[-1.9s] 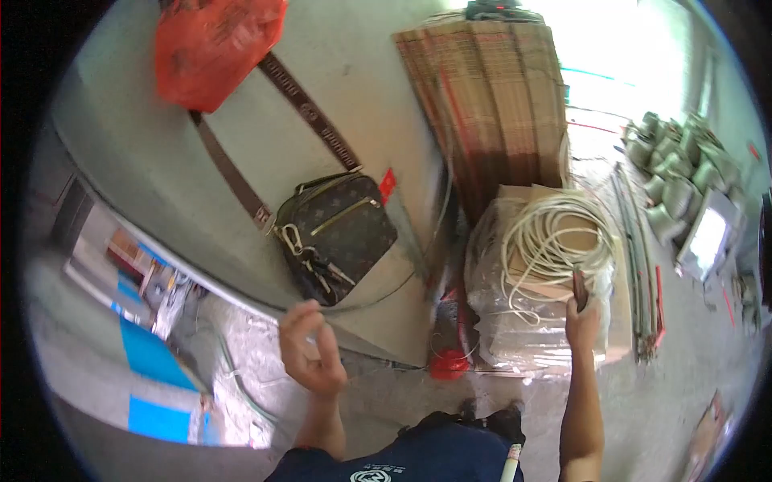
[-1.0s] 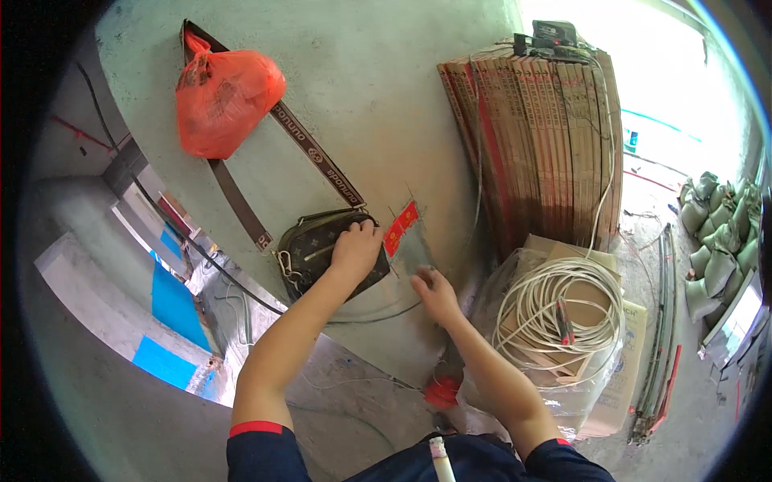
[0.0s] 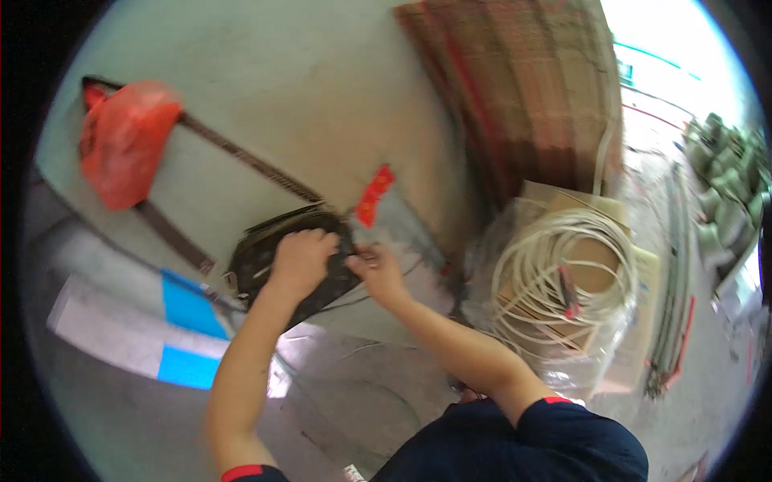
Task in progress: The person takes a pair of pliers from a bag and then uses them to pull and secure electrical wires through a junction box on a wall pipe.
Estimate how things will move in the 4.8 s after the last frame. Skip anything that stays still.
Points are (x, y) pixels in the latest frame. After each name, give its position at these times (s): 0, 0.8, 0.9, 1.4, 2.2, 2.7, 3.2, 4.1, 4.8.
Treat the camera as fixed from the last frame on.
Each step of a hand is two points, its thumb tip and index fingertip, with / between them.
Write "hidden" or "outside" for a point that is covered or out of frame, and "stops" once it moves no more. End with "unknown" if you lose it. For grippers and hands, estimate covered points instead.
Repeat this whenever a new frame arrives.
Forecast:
dark monogram shoulder bag: (293, 265) (300, 255) (300, 255) (302, 258) (288, 292) (300, 291) (296, 294) (302, 285) (296, 291)
small whitish plastic packet: hidden hidden hidden hidden hidden hidden (321, 301) (302, 275) (317, 300)
left hand: (330, 252)/(327, 249) (286, 258)/(272, 256) (284, 253)/(272, 254) (276, 258)/(269, 256) (315, 307)/(306, 303) (318, 308)/(319, 310) (312, 318)/(314, 319) (295, 294)/(296, 297) (316, 302)/(305, 305)
right hand: (349, 258)/(354, 249) (317, 253)/(309, 236) (315, 252)/(306, 236) (314, 262)/(315, 248) (341, 323)/(328, 313) (364, 323)/(368, 281) (359, 324)/(362, 290) (360, 308)/(365, 285) (356, 312)/(362, 289)

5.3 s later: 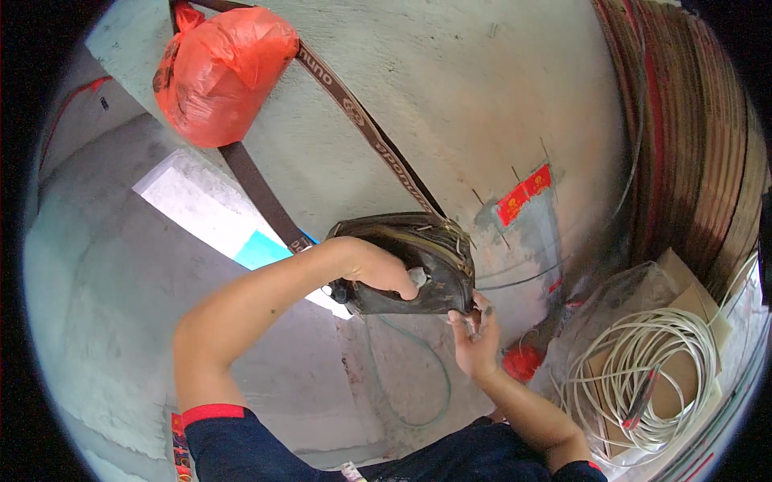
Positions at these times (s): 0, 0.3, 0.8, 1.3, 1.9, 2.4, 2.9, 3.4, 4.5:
dark monogram shoulder bag: (402, 263) (405, 258) (407, 254) (397, 242) (402, 244) (397, 253) (420, 298) (477, 267) (418, 239)
small whitish plastic packet: (417, 277) (423, 268) (432, 262) hidden hidden hidden hidden hidden hidden
left hand: (410, 297)/(388, 303) (415, 280)/(405, 268) (412, 276)/(410, 275) (370, 276)/(369, 257) (355, 270)/(331, 249) (341, 266)/(325, 256) (358, 276)/(340, 264) (362, 350)/(407, 284) (367, 279)/(360, 263)
right hand: (451, 316)/(467, 293) (456, 310)/(474, 289) (462, 306)/(482, 284) (428, 254)/(433, 220) (386, 263)/(388, 251) (463, 246)/(476, 248) (466, 355)/(478, 260) (435, 384)/(429, 339) (393, 312)/(395, 278)

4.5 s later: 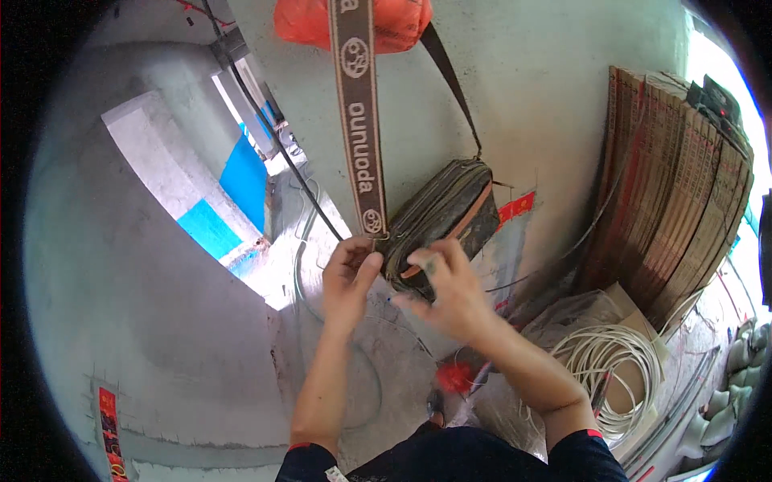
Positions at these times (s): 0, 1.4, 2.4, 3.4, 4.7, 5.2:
dark monogram shoulder bag: (442, 227) (426, 225) (423, 226) (417, 235) (400, 231) (400, 234)
left hand: (378, 257)/(369, 242) (390, 264)/(381, 250) (380, 260)/(383, 256) (411, 274)/(411, 238) (418, 275)/(414, 256) (429, 267)/(418, 256)
right hand: (405, 294)/(418, 258) (440, 259)/(449, 246) (466, 216)/(478, 213) (441, 296)/(447, 284) (443, 300)/(435, 280) (441, 297)/(434, 278)

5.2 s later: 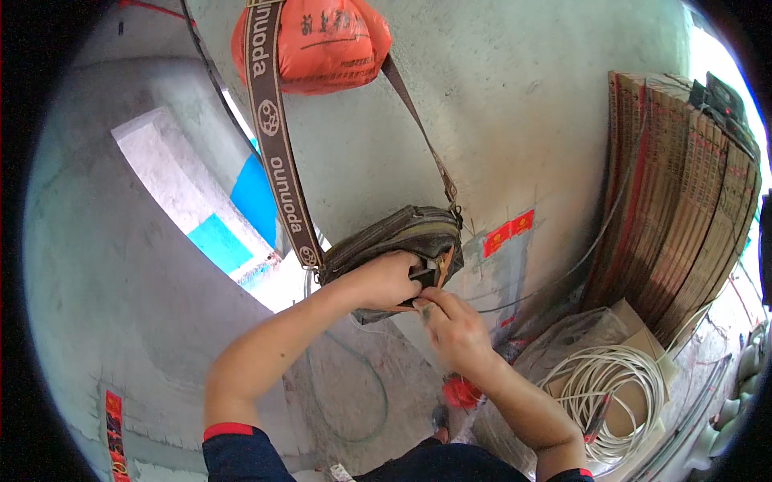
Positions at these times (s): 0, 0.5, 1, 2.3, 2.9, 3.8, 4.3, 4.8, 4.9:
dark monogram shoulder bag: (393, 258) (392, 260) (404, 264) (399, 251) (403, 251) (415, 241) (410, 246) (405, 250) (403, 249)
black handheld tool: (422, 276) (425, 271) (432, 271) (424, 268) (402, 262) (452, 261) (456, 272) (499, 269) (509, 269)
left hand: (421, 290)/(413, 279) (420, 298)/(415, 273) (427, 296)/(432, 281) (418, 282)/(427, 258) (400, 277)/(407, 252) (419, 270)/(439, 242) (411, 263)/(419, 247) (391, 269)/(406, 245) (389, 271)/(403, 247)
right hand: (433, 321)/(425, 302) (426, 310)/(430, 296) (430, 304)/(439, 291) (446, 270)/(455, 262) (435, 264)/(446, 260) (432, 273)/(436, 255) (435, 280)/(436, 256) (494, 262)/(486, 257) (493, 258)/(487, 259)

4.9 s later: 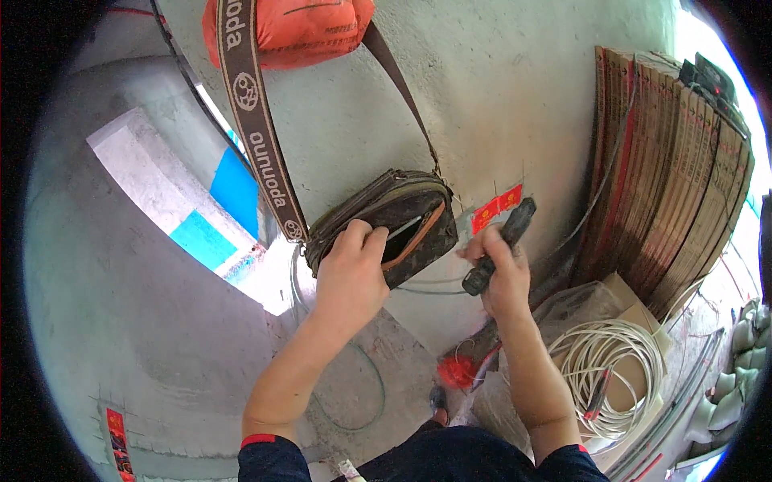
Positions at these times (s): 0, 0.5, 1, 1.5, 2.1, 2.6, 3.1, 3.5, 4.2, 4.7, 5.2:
dark monogram shoulder bag: (386, 231) (384, 235) (385, 244) (402, 237) (392, 241) (402, 237) (398, 245) (398, 245) (390, 233) (390, 233) (383, 231)
black handheld tool: (499, 246) (467, 249) (463, 265) (461, 264) (464, 256) (483, 255) (464, 190) (402, 228) (412, 238) (408, 239) (392, 243)
yellow blade case: hidden hidden hidden hidden (395, 245) (377, 228) (340, 231) (315, 276) (338, 298) (343, 294) (335, 289)
left hand: (372, 256)/(385, 229) (399, 267)/(395, 263) (391, 269)/(395, 268) (400, 267)/(416, 264) (395, 268)/(414, 257) (385, 223)/(391, 215) (312, 197)/(291, 156) (326, 227)/(316, 212) (354, 247)/(343, 245) (349, 242)/(342, 246) (336, 236)/(330, 242)
right hand: (482, 235)/(475, 237) (430, 248)/(442, 234) (452, 246)/(451, 255) (460, 243)/(448, 255) (457, 234)/(452, 249) (481, 246)/(480, 244) (450, 215)/(450, 182) (418, 238)/(406, 217) (402, 242)/(406, 231) (427, 237)/(424, 227) (405, 246)/(406, 233)

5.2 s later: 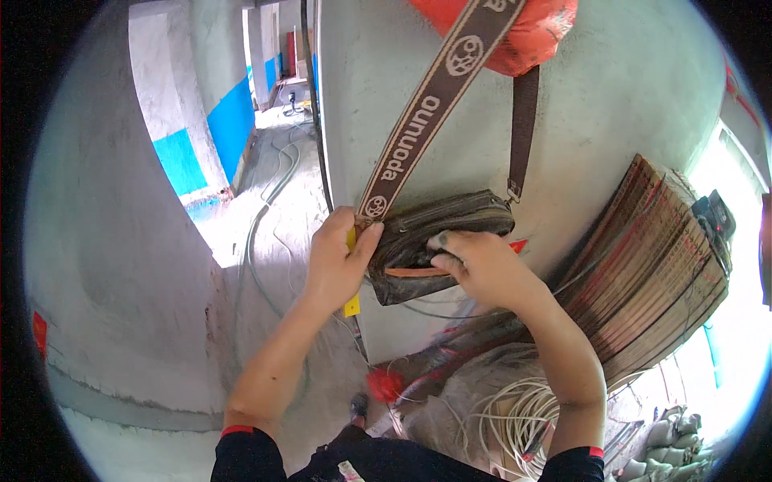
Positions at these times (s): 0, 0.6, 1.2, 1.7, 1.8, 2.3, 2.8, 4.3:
dark monogram shoulder bag: (437, 245) (429, 246) (425, 250) (456, 270) stops
yellow blade case: (351, 280) (347, 278) (341, 275) (366, 382) (395, 401) (470, 463) (482, 471) (500, 473)
left hand: (374, 227)/(362, 228) (367, 221)/(358, 225) (363, 222)/(349, 224) (367, 344)/(370, 332) (401, 368)/(408, 361) (473, 455)/(474, 449) (497, 424)/(491, 427) (503, 450)/(505, 442)
right hand: (439, 263)/(443, 251) (441, 263)/(434, 249) (427, 306)/(435, 277) (436, 386)/(429, 377) (407, 416)/(398, 405) (470, 472)/(460, 469) (484, 480)/outside outside/(506, 480)

